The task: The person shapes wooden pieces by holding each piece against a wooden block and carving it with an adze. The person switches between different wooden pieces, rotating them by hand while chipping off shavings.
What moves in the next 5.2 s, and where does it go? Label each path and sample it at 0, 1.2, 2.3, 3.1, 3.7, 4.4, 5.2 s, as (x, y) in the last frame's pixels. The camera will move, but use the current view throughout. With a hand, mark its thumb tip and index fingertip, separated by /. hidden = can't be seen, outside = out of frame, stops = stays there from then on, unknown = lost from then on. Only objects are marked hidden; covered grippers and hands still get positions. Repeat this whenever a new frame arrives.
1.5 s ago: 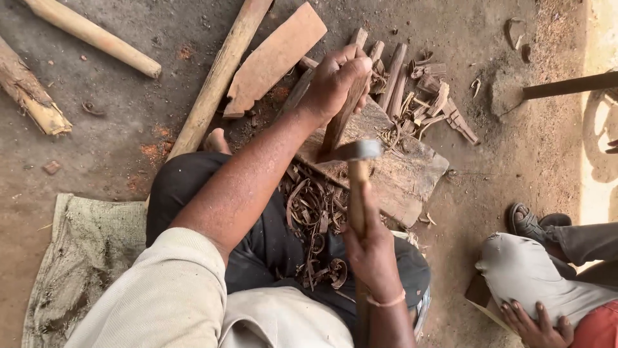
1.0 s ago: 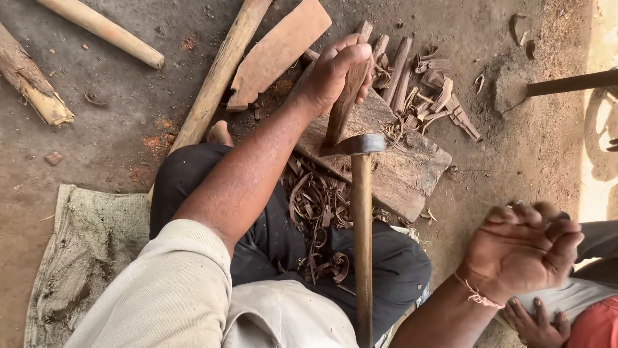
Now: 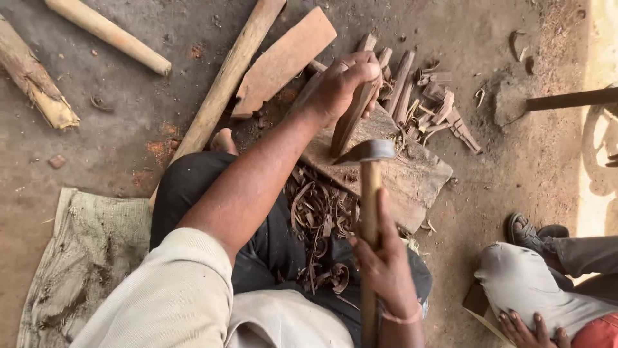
adze with wooden handle: (371, 201) (465, 226) (377, 200) (432, 254) (432, 254) (404, 224) (397, 232)
dark brown carved wooden handle: (351, 111) (346, 105) (353, 107) (362, 85) (294, 133) (324, 136) (308, 127)
left hand: (376, 67)/(379, 77) (369, 56)/(371, 73) (383, 55)/(384, 71) (364, 111)/(354, 103) (280, 141)/(289, 128) (302, 138)/(313, 137) (294, 130)/(310, 142)
right hand: (360, 236)/(391, 186) (410, 257)/(476, 217) (365, 237)/(396, 191) outside outside (357, 251)/(390, 231) (503, 288)/(474, 248)

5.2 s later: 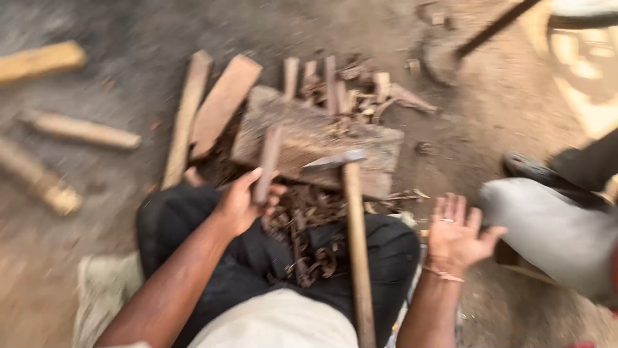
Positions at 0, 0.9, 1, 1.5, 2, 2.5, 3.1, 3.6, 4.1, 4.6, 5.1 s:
adze with wooden handle: (354, 203) (354, 203) (354, 203) (354, 203) (354, 203) (354, 203) (354, 203) (354, 203) (355, 222) (358, 222) (372, 217)
dark brown carved wooden handle: (267, 164) (250, 153) (249, 152) (239, 146) (210, 112) (261, 105) (322, 143) (314, 152) (314, 149) (317, 151) (285, 145)
left hand: (256, 171)/(276, 175) (256, 167)/(266, 170) (254, 166)/(264, 170) (243, 160)/(252, 165) (232, 147)/(244, 134) (276, 104)/(288, 88) (322, 106)/(324, 108) (307, 114)/(298, 112) (296, 107)/(302, 108) (311, 132)/(297, 108) (290, 125)/(272, 98)
right hand: (505, 228)/(474, 206) (458, 230)/(440, 203) (464, 234)/(442, 204) (432, 230)/(413, 207) outside (389, 255)/(395, 231) (393, 255)/(417, 230) (512, 196)/(499, 167) (354, 227)/(376, 195) (353, 222)/(377, 188) (355, 220)/(378, 187)

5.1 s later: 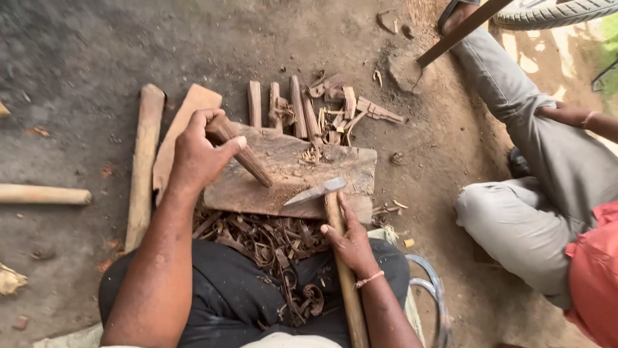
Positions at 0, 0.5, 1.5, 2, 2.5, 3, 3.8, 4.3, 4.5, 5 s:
adze with wooden handle: (338, 230) (336, 228) (343, 240) (351, 244) (348, 246) (325, 234) (323, 211) (321, 211) (326, 211) (319, 209)
dark brown carved wooden handle: (241, 153) (290, 110) (293, 91) stops
curved bark-covered stick: (8, 280) (8, 280) (8, 280) (8, 280) (8, 280) (8, 280) outside outside (65, 250) (89, 248)
left hand: (243, 141)/(220, 113) (278, 152)/(261, 122) (113, 221)/(76, 198) outside outside outside outside outside outside outside
right hand: (321, 229)/(341, 193) (315, 224)/(333, 190) (318, 237)/(336, 191) (326, 226)/(344, 190) (325, 227)/(338, 196) (320, 214)/(332, 181) (333, 190)/(338, 168) (328, 198)/(335, 175) (332, 195)/(338, 172) (319, 204)/(330, 180)

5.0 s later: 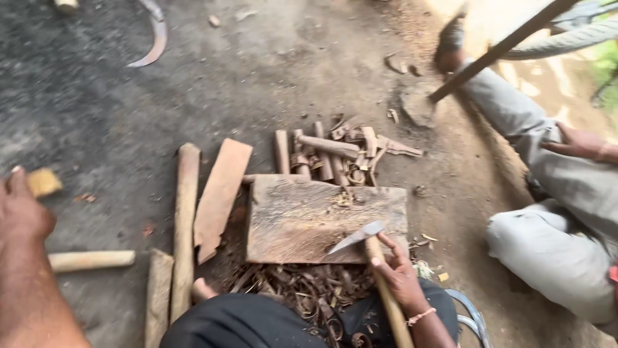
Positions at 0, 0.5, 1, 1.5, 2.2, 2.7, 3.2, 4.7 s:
adze with wooden handle: (382, 273) (382, 286) (385, 291) (400, 299) (377, 291) (377, 288) (378, 294) (395, 295)
yellow rectangular wood block: (29, 186) outside (263, 171) (279, 206) (282, 199) (280, 203) (328, 287) (371, 127)
left hand: (50, 203)/(21, 164) outside (270, 226)/(255, 201) (275, 266)/(299, 258) (270, 256)/(300, 244) (287, 259)/(293, 242) (323, 305)/(321, 294) (86, 338)/(62, 332)
right hand: (374, 261)/(381, 234) (370, 264)/(376, 236) (370, 270)/(379, 239) (379, 289)/(387, 247) (361, 280)/(367, 241) (361, 281)/(370, 241) (358, 286)/(360, 249) (375, 285)/(384, 250)

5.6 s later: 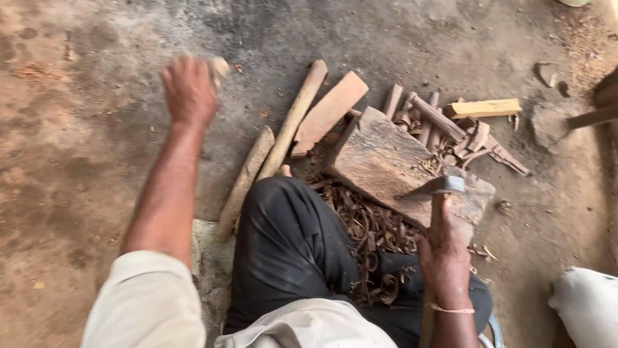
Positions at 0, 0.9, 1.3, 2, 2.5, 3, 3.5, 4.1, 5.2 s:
adze with wooden handle: (437, 232) (453, 249) (446, 240) stops
short pale stick with pointed end: (208, 70) (336, 116) (342, 85) (327, 97) (391, 114) (428, 90) (377, 94) (383, 93) (390, 107)
left hand: (212, 75)/(208, 65) (316, 65)/(334, 62) (344, 48)/(349, 58) (315, 41)/(317, 57) (307, 35)/(299, 33) (321, 49)/(305, 40) (355, 72)/(349, 69) (326, 55)/(328, 69) (299, 49)/(300, 46)
right hand: (417, 237)/(450, 202) (425, 248)/(450, 219) (357, 126)/(364, 114) (342, 141)/(345, 135) (419, 117)/(437, 100) (399, 136)/(422, 112) (365, 144)/(364, 125) (334, 162)/(340, 139) (402, 141)/(408, 136)

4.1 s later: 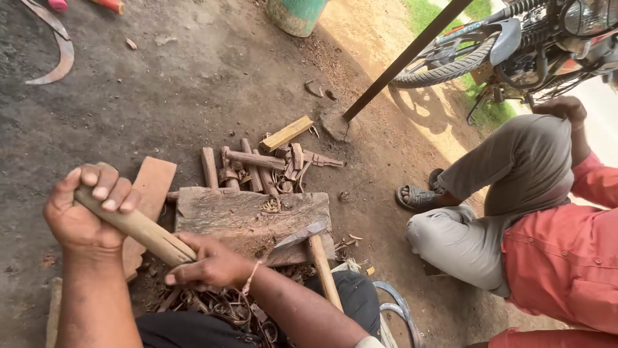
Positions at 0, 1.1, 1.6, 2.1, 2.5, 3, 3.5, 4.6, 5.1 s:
short pale stick with pointed end: (145, 230) (208, 179) (266, 172) (606, 320) (350, 228) (360, 222) (287, 230) (231, 201) (217, 200)
left hand: (83, 172)/(95, 186) (34, 186)/(36, 176) (174, 183)/(164, 169) (224, 229)/(211, 193) unknown
right hand: (173, 275)/(166, 243) (234, 200)/(236, 193) (274, 215)/(279, 206) (527, 288)/(535, 260) (343, 253)/(342, 243) (360, 253)/(353, 252) (288, 261)/(290, 253) (336, 236)/(353, 208) (276, 201)/(263, 195)

